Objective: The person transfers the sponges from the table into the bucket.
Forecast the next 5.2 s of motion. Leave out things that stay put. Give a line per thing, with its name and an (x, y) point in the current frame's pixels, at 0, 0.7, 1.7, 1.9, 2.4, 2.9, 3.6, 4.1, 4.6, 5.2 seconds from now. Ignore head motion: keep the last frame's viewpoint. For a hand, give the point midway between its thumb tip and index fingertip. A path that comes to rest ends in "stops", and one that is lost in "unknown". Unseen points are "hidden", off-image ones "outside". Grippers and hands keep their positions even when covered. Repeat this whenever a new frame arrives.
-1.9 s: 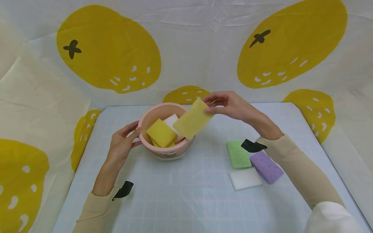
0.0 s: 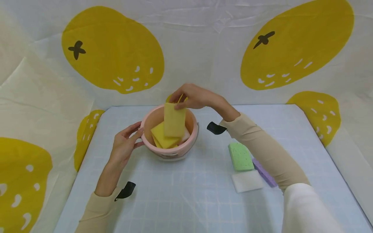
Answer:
pale yellow sponge: (174, 120) (165, 131) stops
right hand: (171, 106) (159, 117) (173, 113) (178, 111) (192, 112) (206, 116) (224, 125) (233, 133) (241, 142) (242, 149)

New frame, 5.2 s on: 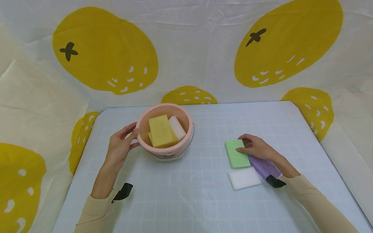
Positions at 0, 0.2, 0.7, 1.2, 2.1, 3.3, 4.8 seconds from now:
green sponge: (237, 153) (237, 153) (234, 151) (229, 142) (211, 124) (180, 114) (175, 119)
right hand: (238, 146) (238, 145) (238, 140) (234, 130) (218, 112) (183, 102) (172, 106)

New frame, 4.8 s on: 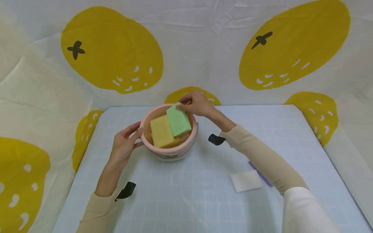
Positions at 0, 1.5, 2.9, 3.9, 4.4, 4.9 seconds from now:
right hand: (177, 106) (205, 116) (230, 143) (237, 171) (239, 180) (238, 179)

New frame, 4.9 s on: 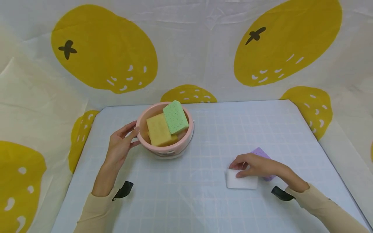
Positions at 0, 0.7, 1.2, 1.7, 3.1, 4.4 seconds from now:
white sponge: (242, 179) (229, 167) (220, 158) (208, 144) (173, 120) (157, 123)
right hand: (234, 175) (227, 161) (221, 149) (210, 135) (177, 111) (155, 113)

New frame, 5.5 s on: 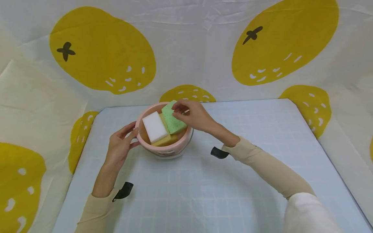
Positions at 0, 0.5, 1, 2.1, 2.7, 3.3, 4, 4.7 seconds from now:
purple sponge: (258, 163) (258, 163) (258, 163) (258, 163) (258, 163) (261, 161) (258, 165) (245, 155)
right hand: (172, 113) (186, 113) (204, 119) (237, 132) (250, 142) (258, 150) (256, 152) (252, 140)

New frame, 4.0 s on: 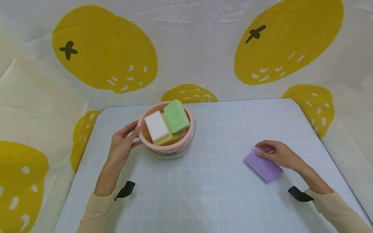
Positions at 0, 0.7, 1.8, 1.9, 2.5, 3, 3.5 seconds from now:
purple sponge: (263, 165) (251, 154) (227, 137) (224, 135) (204, 126) (191, 118) (179, 114)
right hand: (258, 152) (255, 139) (235, 122) (232, 120) (214, 110) (201, 103) (188, 99)

